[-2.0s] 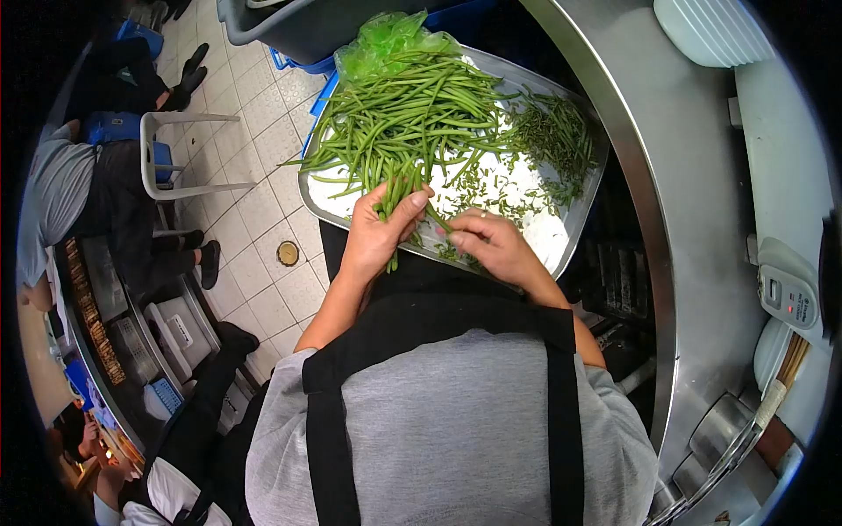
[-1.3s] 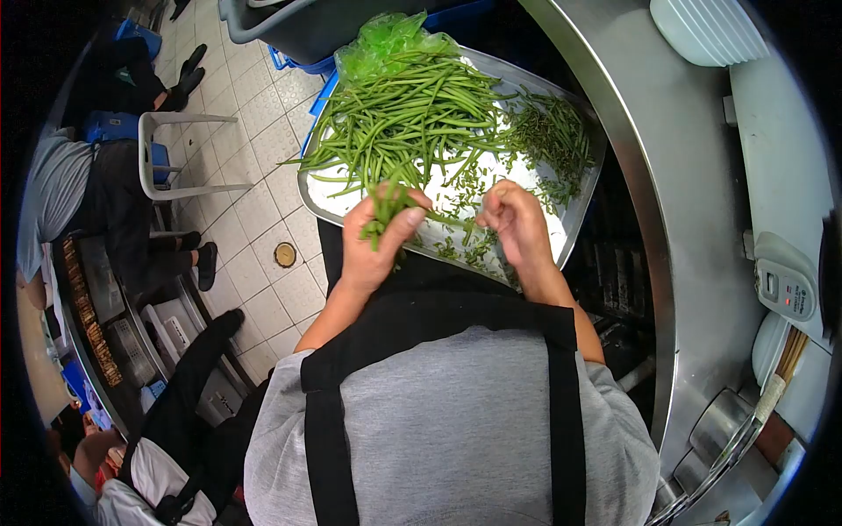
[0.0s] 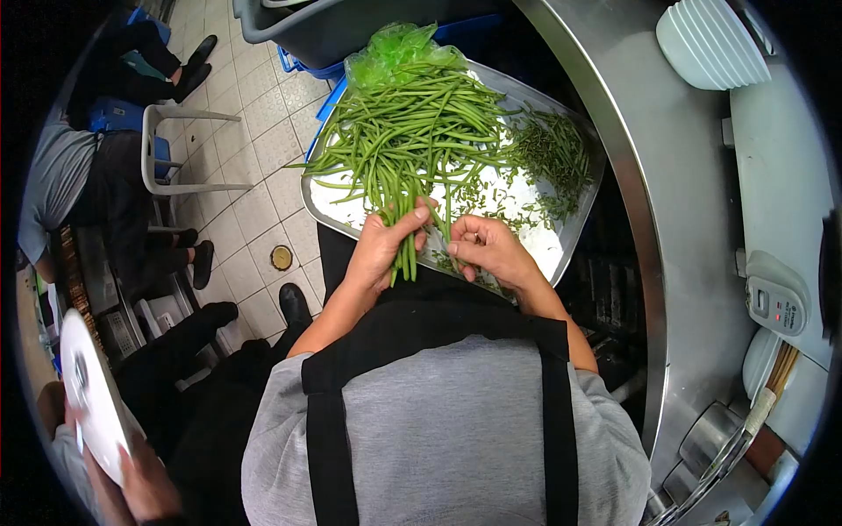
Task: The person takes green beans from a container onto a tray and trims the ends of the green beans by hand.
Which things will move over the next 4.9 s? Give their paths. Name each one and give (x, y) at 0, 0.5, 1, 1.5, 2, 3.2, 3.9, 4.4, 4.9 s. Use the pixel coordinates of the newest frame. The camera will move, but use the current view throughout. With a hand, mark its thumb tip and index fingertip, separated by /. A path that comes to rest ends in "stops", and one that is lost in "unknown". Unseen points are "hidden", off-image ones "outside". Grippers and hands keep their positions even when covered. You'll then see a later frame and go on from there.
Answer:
bunch of green beans: (400, 230) (418, 235) (423, 239) (421, 244) (422, 247) (428, 251) (389, 216) (384, 213) (395, 216)
left hand: (426, 209)/(431, 205) (437, 217)/(449, 212) (446, 227)/(454, 226) (444, 233)/(449, 238) (447, 241)/(455, 244) (455, 240)/(460, 244) (400, 186)/(406, 184) stops
right hand: (446, 247)/(452, 247) (448, 252)/(451, 259) (445, 254)/(444, 259) (463, 243)/(454, 208) (462, 235)/(456, 213) (484, 205)/(481, 203) (445, 252)/(446, 244) (500, 208)/(493, 217) (432, 249)/(436, 240)

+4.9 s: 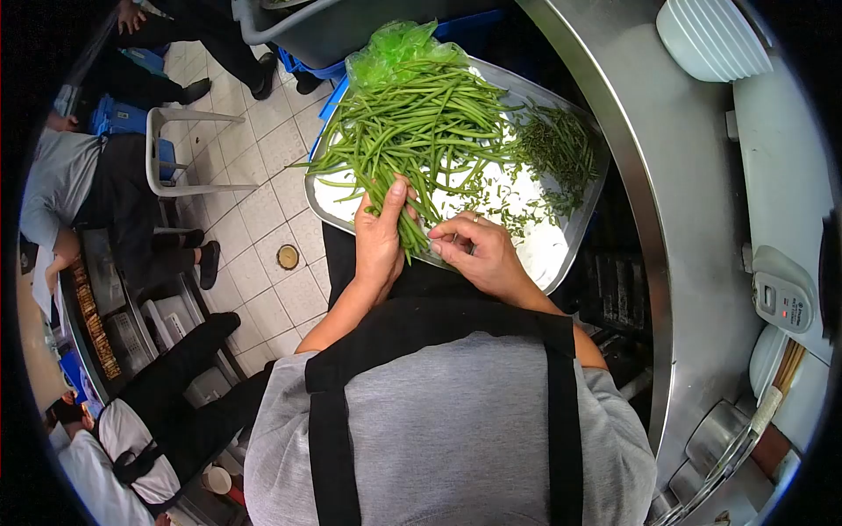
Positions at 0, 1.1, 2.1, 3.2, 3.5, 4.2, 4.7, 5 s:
bunch of green beans: (397, 214) (402, 216) (402, 214) (350, 54) outside hidden hidden hidden
left hand: (399, 182)/(404, 181) (402, 182)/(407, 182) (406, 182)/(411, 184) (357, 24)/(361, 35) outside (332, 201)/(301, 180) stops
right hand: (435, 247)/(439, 238) (437, 248)/(442, 239) (439, 245)/(443, 238) (500, 218)/(498, 211) (518, 229)/(517, 224) (536, 225)/(537, 225) (528, 225)/(531, 225) (527, 220)/(527, 216)

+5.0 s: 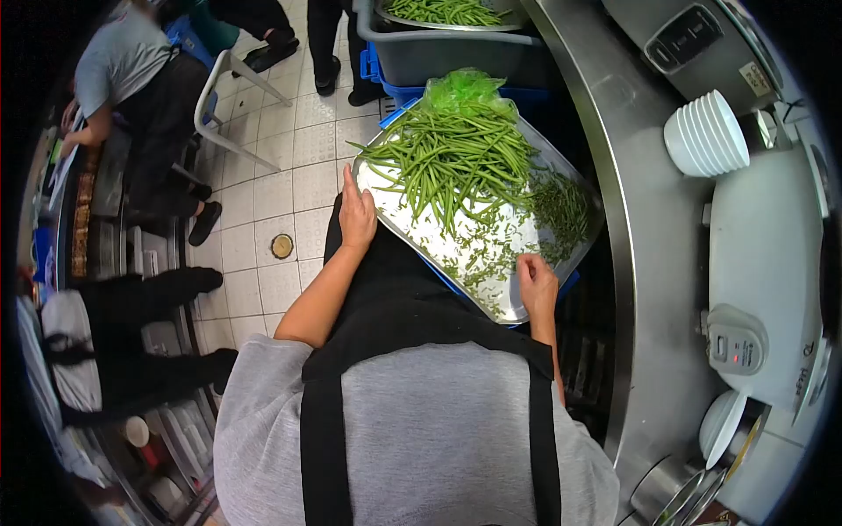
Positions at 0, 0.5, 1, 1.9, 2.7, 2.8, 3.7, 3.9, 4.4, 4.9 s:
small bunch of green beans: hidden hidden hidden hidden (445, 223) (454, 233) (447, 219) (449, 214) (443, 206) (463, 237)
left hand: (365, 191)/(345, 165) (403, 215)/(408, 194) (465, 251)/(466, 246) (431, 206)/(427, 202) (456, 229)/(455, 223) (463, 240)/(466, 233) (469, 222)/(473, 232) (469, 215)/(475, 224) (462, 204)/(466, 213) (470, 244)/(474, 231)
right hand: (523, 262)/(523, 259) (483, 237)/(486, 234) (520, 223)/(521, 218) (524, 217)/(523, 209) (509, 239)/(511, 233) (503, 244)/(507, 241) (508, 245)/(508, 240) (482, 253)/(477, 252) (505, 227)/(498, 232) (474, 251)/(481, 248)

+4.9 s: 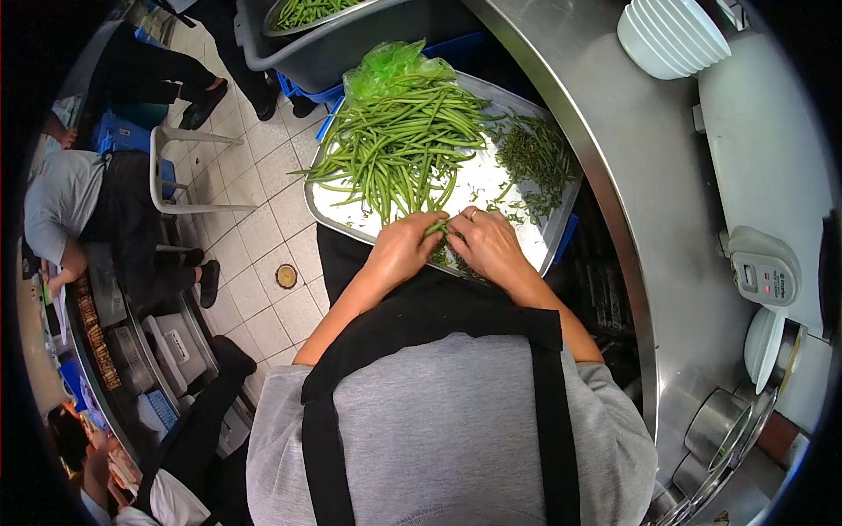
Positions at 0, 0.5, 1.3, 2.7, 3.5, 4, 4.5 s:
small bunch of green beans: (433, 229) (442, 232) (400, 204) (445, 227) (399, 207) (426, 222) (411, 209)
left hand: (442, 233)/(443, 218) (450, 238)/(449, 228) (420, 193)/(432, 201) (459, 234)/(457, 228) (419, 195)/(430, 202) (436, 229)/(436, 221) (433, 208)/(440, 210)
right hand: (451, 237)/(458, 231) (472, 223)/(472, 217) (459, 231)/(461, 230) (476, 220)/(477, 220) (485, 215)/(478, 220) (463, 230)/(463, 223) (482, 215)/(477, 211)

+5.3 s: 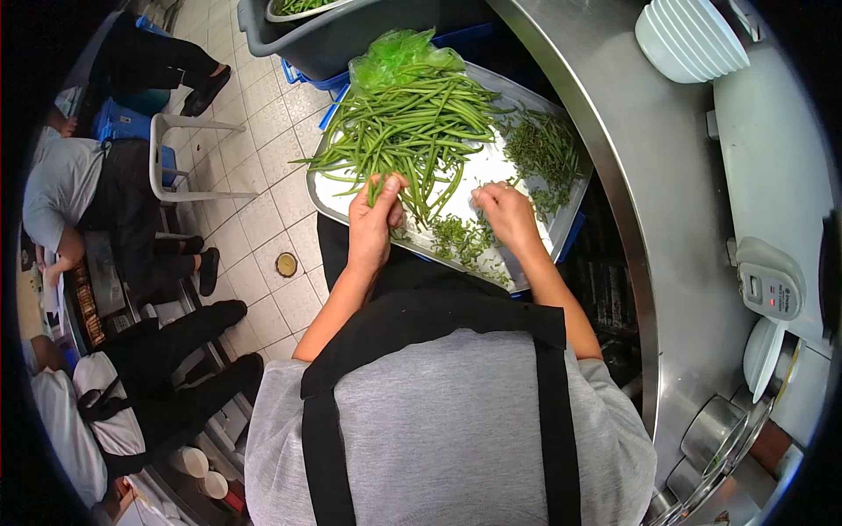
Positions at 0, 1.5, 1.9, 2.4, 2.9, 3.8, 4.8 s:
small bunch of green beans: (376, 195) (429, 218) (396, 197) (395, 200) (378, 195) (405, 204) (360, 201)
left hand: (392, 180)/(403, 186) (449, 219)/(452, 229) (412, 185)/(422, 190) (411, 192)/(423, 195) (400, 188)/(402, 191) (430, 198)/(434, 200) (376, 184)/(384, 187)
right hand: (480, 195)/(479, 196) (503, 197)/(504, 196) (456, 230)/(450, 221) (462, 200)/(456, 213) (440, 219)/(445, 213) (453, 224)/(446, 228) (494, 240)/(490, 233)

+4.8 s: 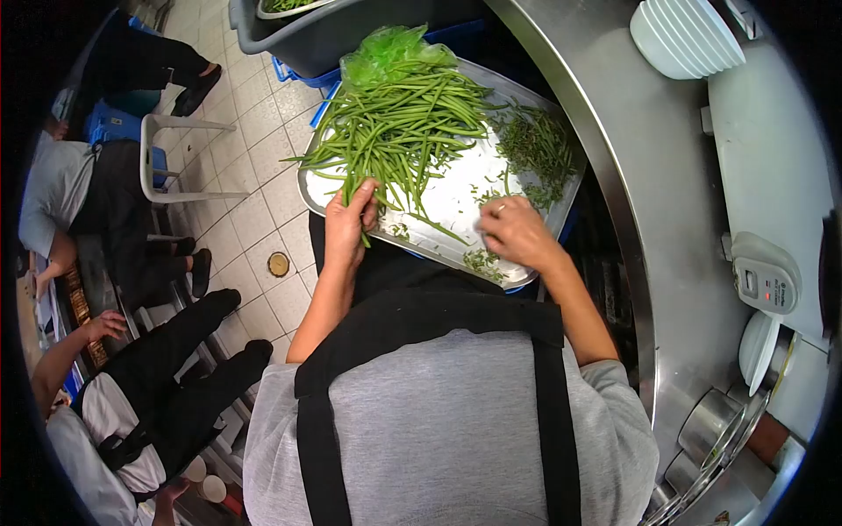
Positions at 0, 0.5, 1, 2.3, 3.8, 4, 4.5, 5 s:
small bunch of green beans: (353, 200) (345, 197) (387, 211) (398, 197) (268, 221) (266, 225) (362, 198) (424, 221)
left hand: (369, 182)/(376, 186) (355, 180)/(362, 189) (405, 214)/(407, 213) (415, 189)/(425, 191) (259, 197)/(269, 199) (268, 203)/(278, 206) (376, 199)/(377, 183) (440, 228)/(435, 224)
right hand: (488, 237)/(484, 229) (515, 224)/(498, 208) (467, 239)/(470, 233) (472, 205)/(464, 209) (404, 202)/(394, 195) (341, 216)/(335, 210) (384, 186)/(377, 176) (471, 152)/(462, 156)

